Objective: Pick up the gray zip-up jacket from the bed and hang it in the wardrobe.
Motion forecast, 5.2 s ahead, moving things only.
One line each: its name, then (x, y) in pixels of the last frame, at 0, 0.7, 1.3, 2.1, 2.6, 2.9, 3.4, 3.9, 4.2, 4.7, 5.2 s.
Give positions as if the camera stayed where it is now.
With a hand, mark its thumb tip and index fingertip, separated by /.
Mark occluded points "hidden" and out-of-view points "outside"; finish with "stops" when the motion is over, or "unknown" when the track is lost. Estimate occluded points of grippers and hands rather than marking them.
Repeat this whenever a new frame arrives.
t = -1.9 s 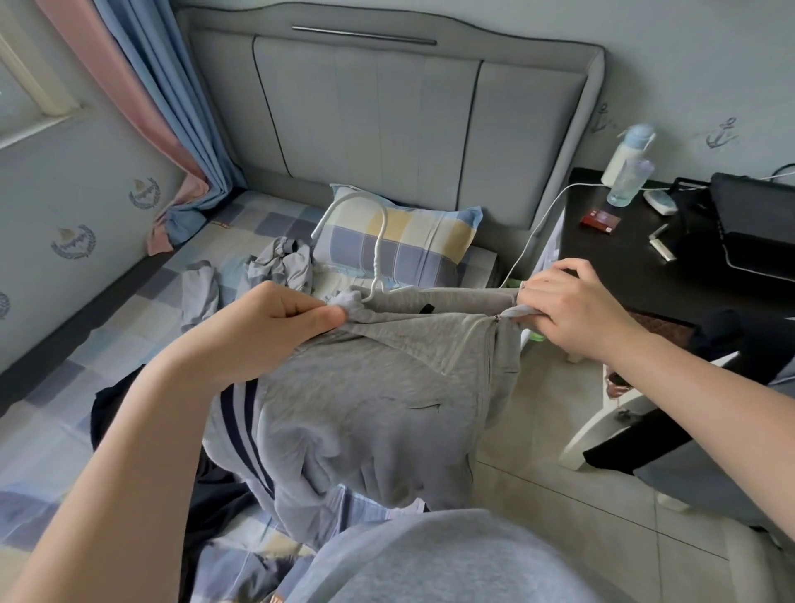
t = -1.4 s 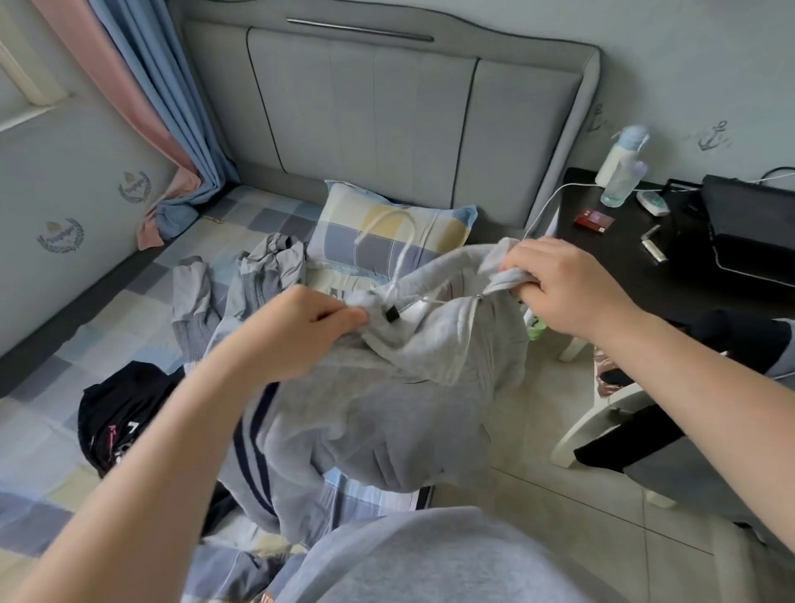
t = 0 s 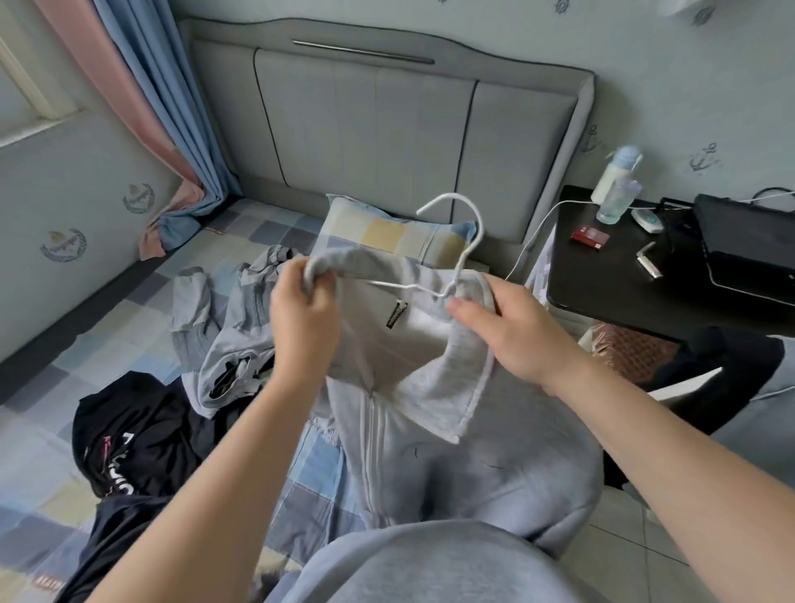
gray zip-up jacket with navy stripes: (453, 429) (452, 419) (407, 423) (415, 394) (417, 399) (421, 414) (477, 458) (630, 506) outside outside outside
white wire hanger: (450, 286) (467, 294) (402, 254) (394, 275) (407, 247) (466, 280) (521, 334) (748, 428) outside hidden hidden
left hand: (323, 271)/(330, 262) (387, 296)/(359, 293) (332, 276)/(309, 283) (337, 299)/(309, 305) (348, 275)/(318, 292) (391, 295)/(363, 302) (418, 375)/(412, 372) (580, 376)/(582, 348) outside outside outside
right hand: (449, 294)/(448, 315) (470, 301)/(500, 340) (521, 370)/(518, 369) (562, 309)/(554, 306) (542, 346)/(565, 299) (515, 334)/(500, 327) (551, 405)/(526, 391) (769, 534)/(756, 516) outside unknown

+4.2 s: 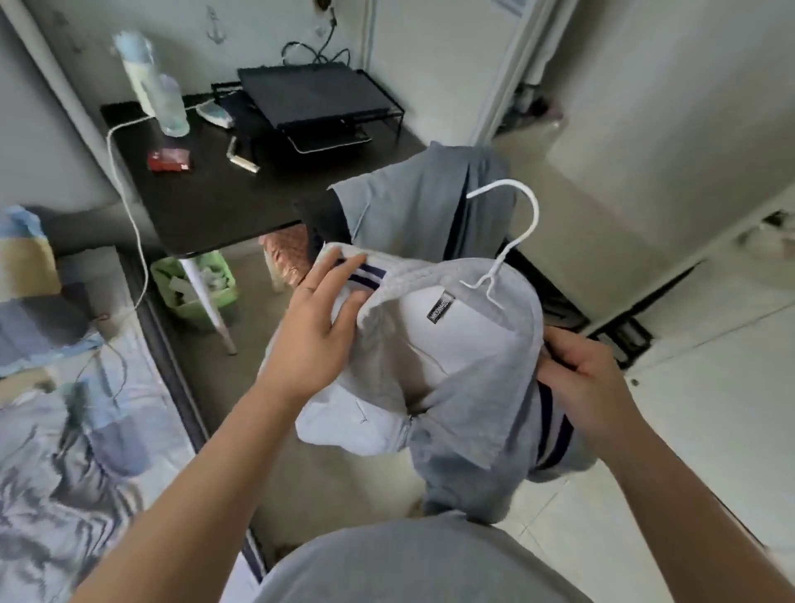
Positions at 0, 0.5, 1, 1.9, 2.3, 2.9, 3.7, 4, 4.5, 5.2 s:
gray zip-up jacket with navy stripes: (435, 404) (630, 353) (654, 249) outside outside outside outside outside outside outside
white wire hanger: (491, 276) outside outside outside outside outside outside outside outside outside
left hand: (362, 289)/(362, 260) (614, 308)/(610, 288) (686, 251)/(672, 209) outside outside outside outside outside outside outside
right hand: (521, 349)/(505, 345) (719, 296)/(722, 286) (733, 146)/(730, 146) outside outside outside outside outside outside outside

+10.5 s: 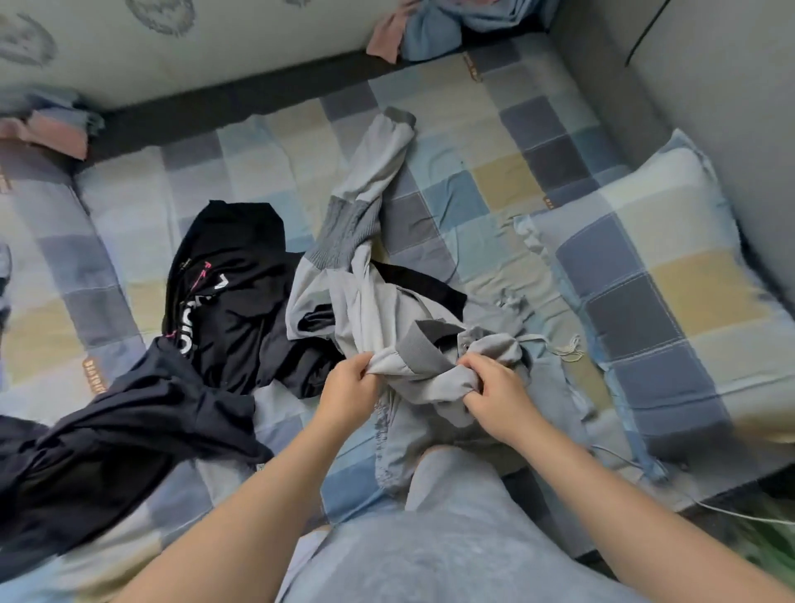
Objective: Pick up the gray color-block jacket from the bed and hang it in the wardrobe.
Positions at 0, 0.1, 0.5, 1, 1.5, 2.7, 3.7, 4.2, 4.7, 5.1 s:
gray color-block jacket: (385, 323) (371, 328) (289, 430) (261, 510) outside outside outside outside outside outside
left hand: (370, 377)/(376, 387) (340, 385)/(350, 395) (236, 431)/(239, 451) (215, 427)/(251, 431) outside unknown
right hand: (468, 393)/(456, 379) (440, 423)/(437, 404) (298, 511)/(316, 454) (322, 519)/(307, 539) outside unknown

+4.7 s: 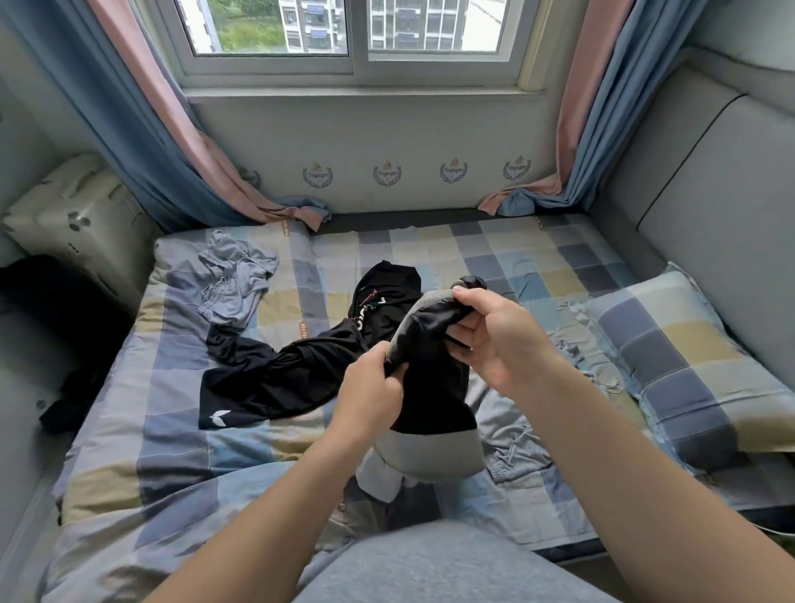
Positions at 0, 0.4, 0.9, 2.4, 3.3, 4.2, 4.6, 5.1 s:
gray color-block jacket: (429, 398) (390, 412) (395, 412) (381, 389) (406, 402) (373, 430) (366, 434) (471, 471)
left hand: (402, 367)/(402, 366) (355, 332)/(376, 320) (328, 286)/(346, 288) (379, 284)/(385, 297) (404, 435)/(396, 431) (410, 327)/(410, 351) (355, 332)/(348, 338) (461, 362)/(468, 364)
right hand: (452, 293)/(442, 294) (434, 347)/(436, 333) (426, 381)/(438, 400) (382, 412)/(390, 398) (466, 295)/(444, 302) (394, 384)/(393, 371) (480, 368)/(490, 374) (561, 445)/(554, 435)

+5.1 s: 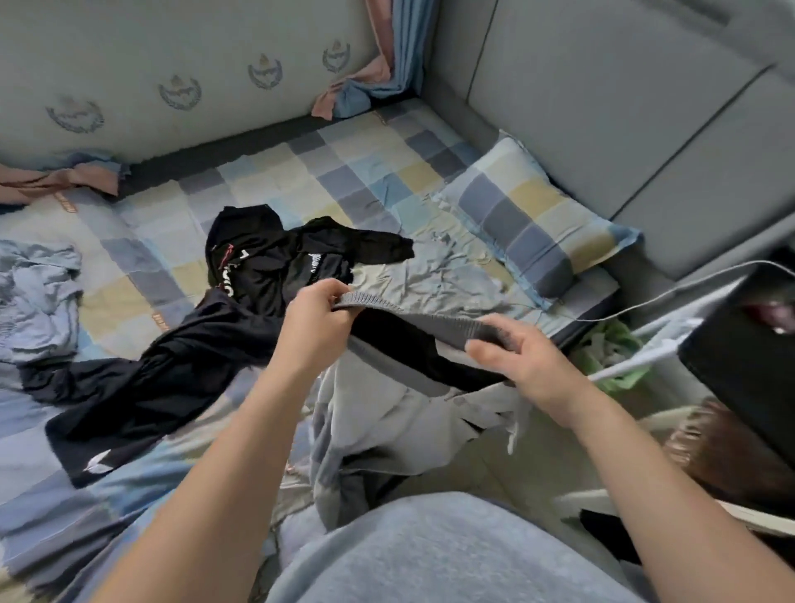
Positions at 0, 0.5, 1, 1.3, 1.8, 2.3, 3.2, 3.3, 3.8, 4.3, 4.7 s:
gray color-block jacket: (397, 404) (650, 536) outside outside outside hidden hidden hidden hidden hidden hidden
left hand: (352, 302)/(359, 301) (624, 400)/(620, 418) outside outside outside unknown
right hand: (468, 346)/(460, 340) outside outside unknown

